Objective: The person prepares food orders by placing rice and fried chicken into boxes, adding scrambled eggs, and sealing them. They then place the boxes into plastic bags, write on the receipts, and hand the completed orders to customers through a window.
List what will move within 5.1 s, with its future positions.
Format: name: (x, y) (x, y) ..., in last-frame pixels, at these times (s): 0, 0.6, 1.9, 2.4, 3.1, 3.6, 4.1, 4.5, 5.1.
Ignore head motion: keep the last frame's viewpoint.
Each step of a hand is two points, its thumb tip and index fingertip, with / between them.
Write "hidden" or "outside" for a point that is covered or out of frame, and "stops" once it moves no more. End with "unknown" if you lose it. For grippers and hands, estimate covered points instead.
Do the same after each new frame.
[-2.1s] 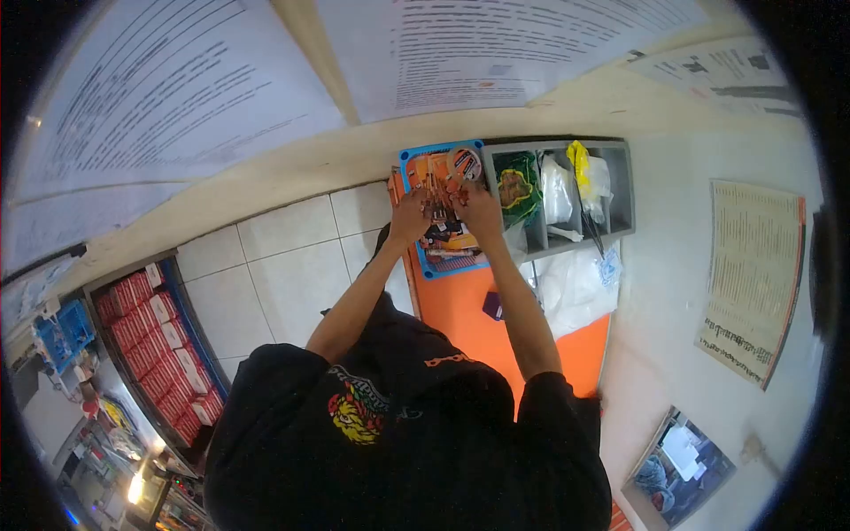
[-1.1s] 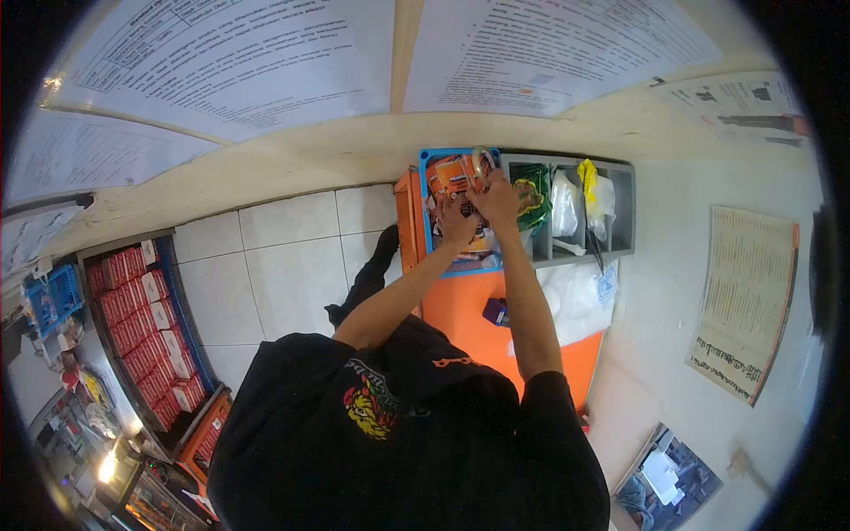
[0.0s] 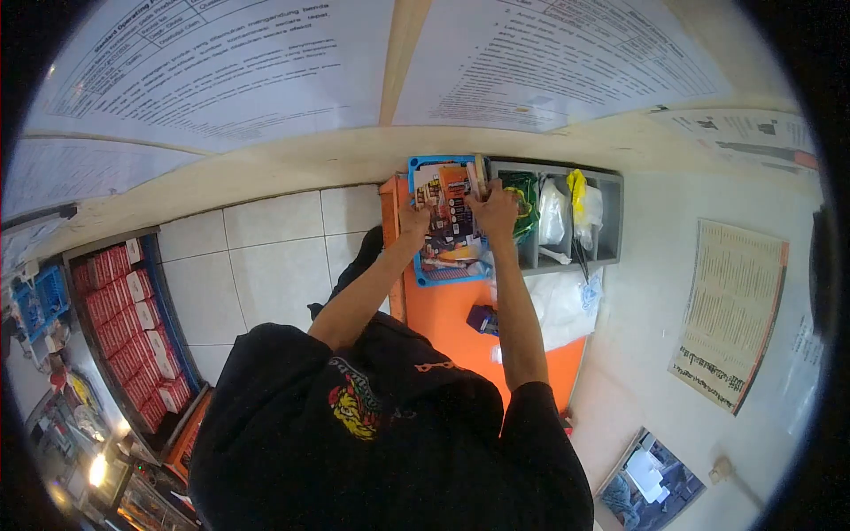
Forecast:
stack of printed orange stickers: (454, 210) (455, 204) (470, 206) (478, 208) (477, 205) (462, 212) (456, 206) stops
left hand: (433, 193)/(423, 188) (443, 216)/(438, 189) (486, 231)/(484, 196) (488, 264)/(498, 240) (487, 268)/(495, 248) (486, 266)/(494, 247) (474, 263)/(485, 242) (467, 224)/(465, 197) (469, 214)/(469, 201)
right hand: (469, 191)/(488, 185) (459, 196)/(485, 180) (490, 182)/(499, 177) (439, 203)/(437, 168) (432, 222)/(445, 183) (460, 200)/(463, 181) (468, 203)/(471, 185) (464, 200)/(466, 174) (462, 199)/(464, 176)

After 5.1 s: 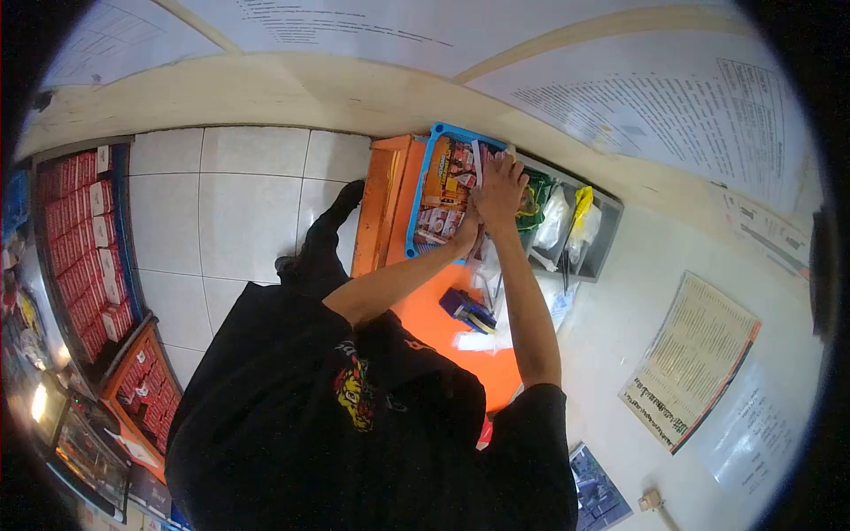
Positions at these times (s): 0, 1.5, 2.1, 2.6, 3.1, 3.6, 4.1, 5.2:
roll of clear tape: (510, 153) (512, 170) stops
left hand: (482, 199)/(483, 185) (481, 221)/(479, 211) (455, 204)/(447, 184) (441, 201)/(455, 179) (421, 227)/(451, 210) (432, 234)/(449, 226) (426, 241)/(448, 230) (455, 223)/(474, 203)
right hand: (480, 182)/(491, 160) (468, 181)/(475, 177) (467, 190)/(472, 188) (470, 184)/(476, 180) (473, 187)/(477, 183) (472, 185)/(476, 186) (468, 188)/(476, 186) (479, 175)/(483, 178)

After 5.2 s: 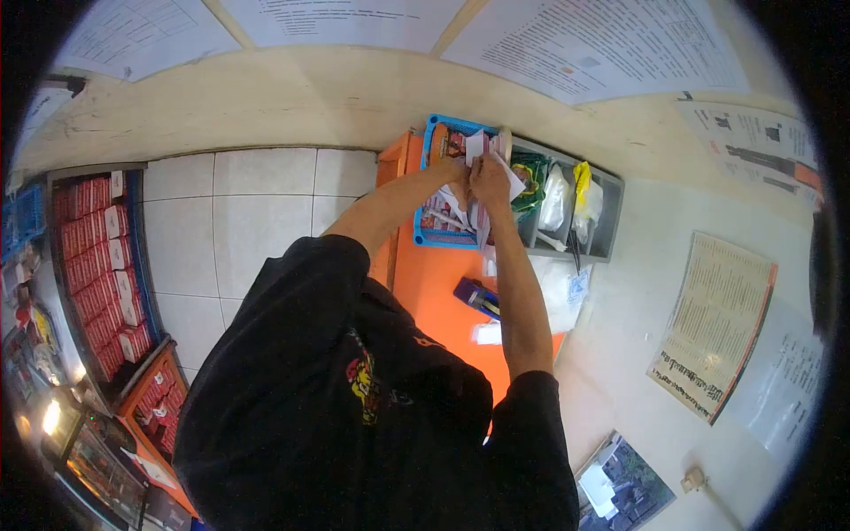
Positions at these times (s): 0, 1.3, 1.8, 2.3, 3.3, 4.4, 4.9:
stack of printed orange stickers: (475, 175) (477, 179) (454, 189) stops
clear plastic bag with food boxes: hidden hidden hidden (465, 427) (441, 449) (435, 428) (433, 423)
left hand: (459, 206)/(475, 187) (446, 220)/(450, 208) (412, 195)/(413, 197) (440, 188)/(436, 178) (433, 456)/(470, 454) (448, 428)/(453, 425) (442, 440)/(446, 436)
right hand: (475, 154)/(479, 158) (474, 155)/(482, 163) (484, 218)/(476, 222) (473, 327)/(465, 327) (427, 472)/(418, 491) (436, 443)/(450, 441) (437, 443)/(446, 441)

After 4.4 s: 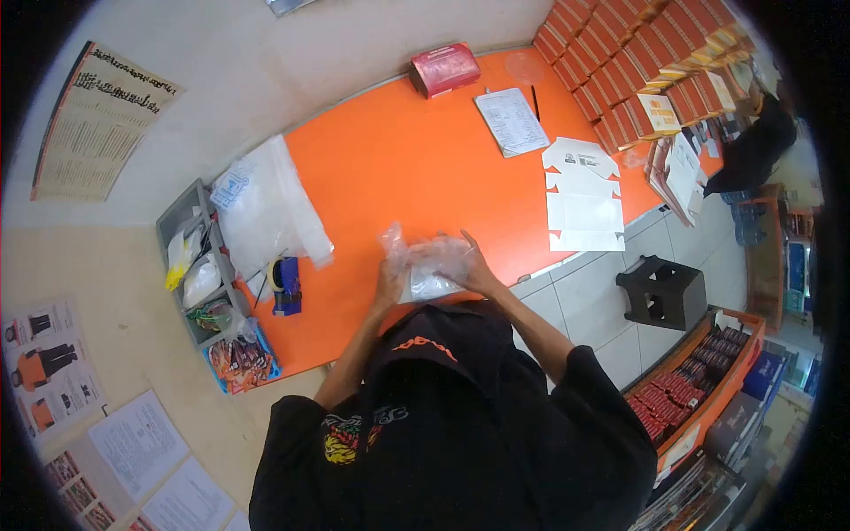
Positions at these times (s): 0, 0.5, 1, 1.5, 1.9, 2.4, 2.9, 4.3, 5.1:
crumpled clear plastic glove: (236, 323) (236, 323) (236, 323) (236, 323) (236, 323) (236, 323) (230, 323) (171, 265) (216, 315)
left hand: (414, 264)/(413, 252) (436, 264)/(433, 253) (436, 263)/(437, 253) (381, 273)/(383, 267) (291, 315)/(298, 280) (238, 362)/(257, 371) (208, 357)/(209, 352) (158, 287)/(152, 283) (182, 304)/(193, 290)
right hand: (440, 274)/(436, 247) (445, 268)/(439, 252) (449, 269)/(443, 241) (479, 242)/(473, 240) (498, 260)/(486, 239) (301, 291)/(308, 293) (217, 329)/(217, 322) (146, 264)/(153, 264) (200, 327)/(190, 316)

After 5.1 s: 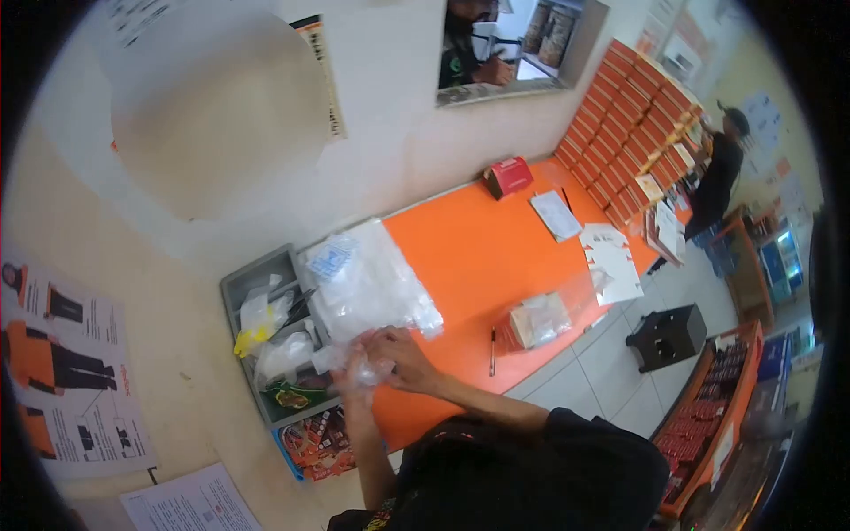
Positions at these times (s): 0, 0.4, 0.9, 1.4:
crumpled clear plastic glove: (359, 366) (470, 349) (589, 283) (547, 330)
left hand: (342, 341)/(349, 331) (492, 344)/(489, 333) (536, 329)/(522, 323) (551, 322)/(541, 327)
right hand: (382, 361)/(376, 346) (508, 348)/(500, 337) (610, 272)/(612, 267) (561, 324)/(555, 320)

